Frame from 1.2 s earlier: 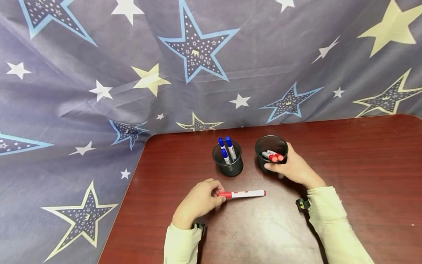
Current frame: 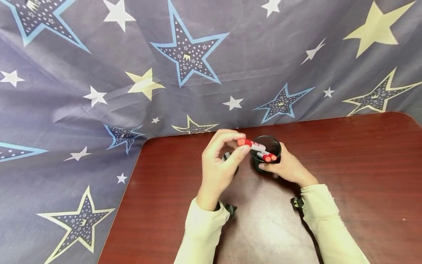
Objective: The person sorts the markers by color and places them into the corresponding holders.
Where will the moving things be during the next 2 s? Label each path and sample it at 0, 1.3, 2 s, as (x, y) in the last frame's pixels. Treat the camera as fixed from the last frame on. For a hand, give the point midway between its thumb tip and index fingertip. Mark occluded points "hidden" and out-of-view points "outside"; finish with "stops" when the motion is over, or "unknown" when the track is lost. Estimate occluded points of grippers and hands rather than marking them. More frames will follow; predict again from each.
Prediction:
red-capped white marker: (253, 145) (272, 145) hidden
left hand: (241, 143) (269, 138) unknown

